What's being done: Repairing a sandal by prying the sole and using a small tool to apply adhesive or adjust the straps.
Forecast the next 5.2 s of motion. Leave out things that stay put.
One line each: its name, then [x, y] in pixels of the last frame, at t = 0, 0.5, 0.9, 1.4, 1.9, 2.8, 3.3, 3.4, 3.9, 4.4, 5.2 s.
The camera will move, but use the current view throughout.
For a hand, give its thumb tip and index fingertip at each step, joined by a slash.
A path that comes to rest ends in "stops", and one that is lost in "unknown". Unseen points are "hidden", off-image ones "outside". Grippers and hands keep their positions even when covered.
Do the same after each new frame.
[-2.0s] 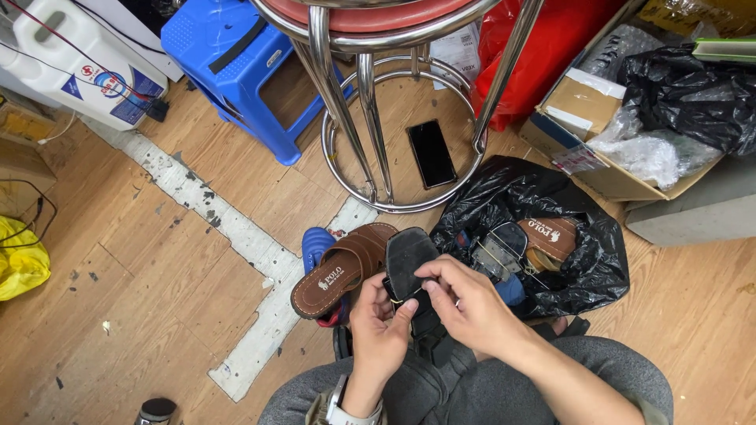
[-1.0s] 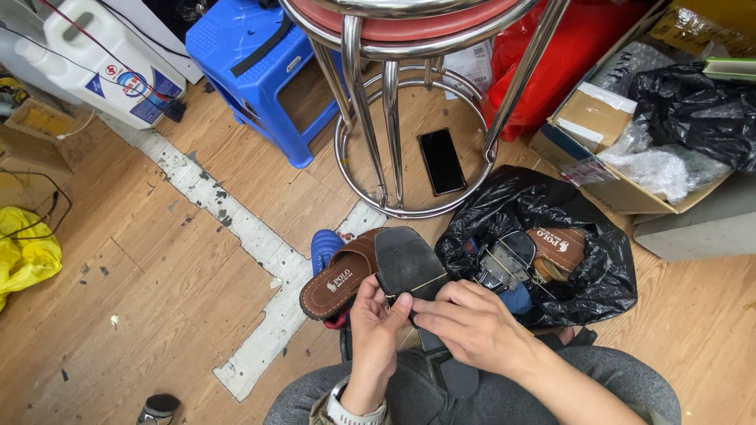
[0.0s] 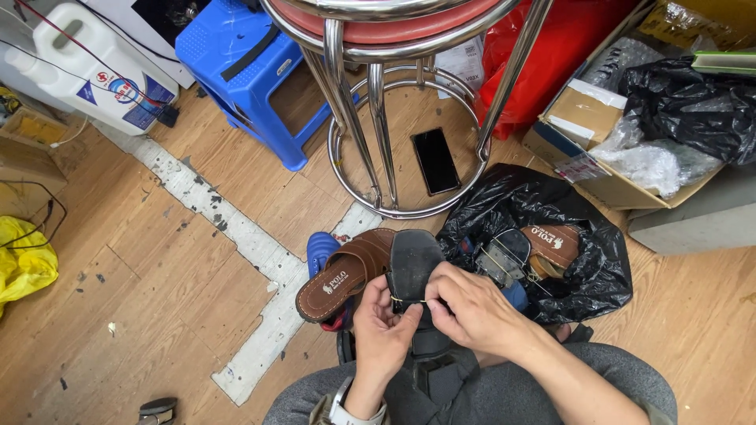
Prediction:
black sandal: [422, 307] [423, 308] [429, 312] [438, 319] [423, 304] [408, 291] [409, 291] [411, 291] [419, 302] [418, 299] [420, 308]
left hand: [419, 304]/[402, 276] [416, 299]/[398, 279] [427, 306]/[413, 288] [437, 318]/[424, 291] [402, 293]/[399, 282] [392, 300]/[373, 284] [413, 299]/[385, 276] [411, 298]/[386, 277] [412, 307]/[390, 274] [412, 303]/[393, 280] [414, 299]/[396, 284]
right hand: [431, 300]/[438, 303] [433, 309]/[415, 281] [437, 308]/[439, 308] [466, 277]/[452, 284] [499, 269]/[494, 267] [413, 301]/[422, 313] [420, 304]/[430, 312] [423, 308]/[430, 317] [427, 293]/[423, 291] [429, 300]/[439, 303] [426, 319]/[432, 302]

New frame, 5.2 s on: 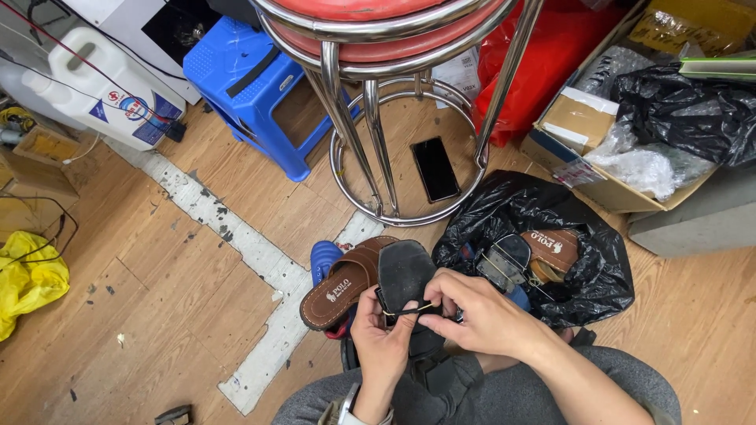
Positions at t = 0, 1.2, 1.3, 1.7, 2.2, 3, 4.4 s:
black sandal: [419, 312] [431, 321] [431, 322] [426, 320] [430, 325] [424, 311] [419, 310]
left hand: [414, 304]/[396, 289] [430, 315]/[415, 288] [428, 315]/[413, 288] [416, 306]/[411, 286] [419, 312]/[416, 291] [413, 305]/[401, 289] [417, 309]/[397, 284]
right hand: [425, 323]/[431, 305] [464, 304]/[438, 299] [457, 300]/[444, 294] [451, 308]/[432, 293] [455, 267]/[449, 279] [465, 310]/[430, 286] [433, 301]/[425, 298]

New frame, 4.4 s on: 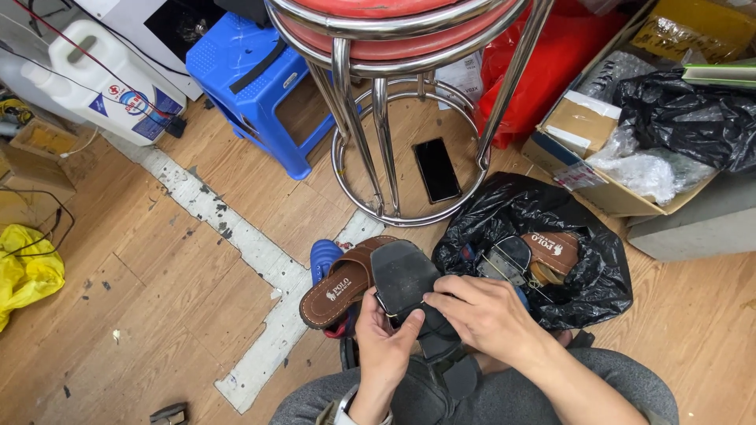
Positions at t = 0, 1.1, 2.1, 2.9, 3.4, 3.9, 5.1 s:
right hand: [436, 300]/[429, 297] [435, 314]/[417, 305] [524, 314]/[537, 321] [432, 331]/[430, 297] [425, 305]/[431, 307] [430, 316]/[426, 311] [437, 318]/[441, 319]

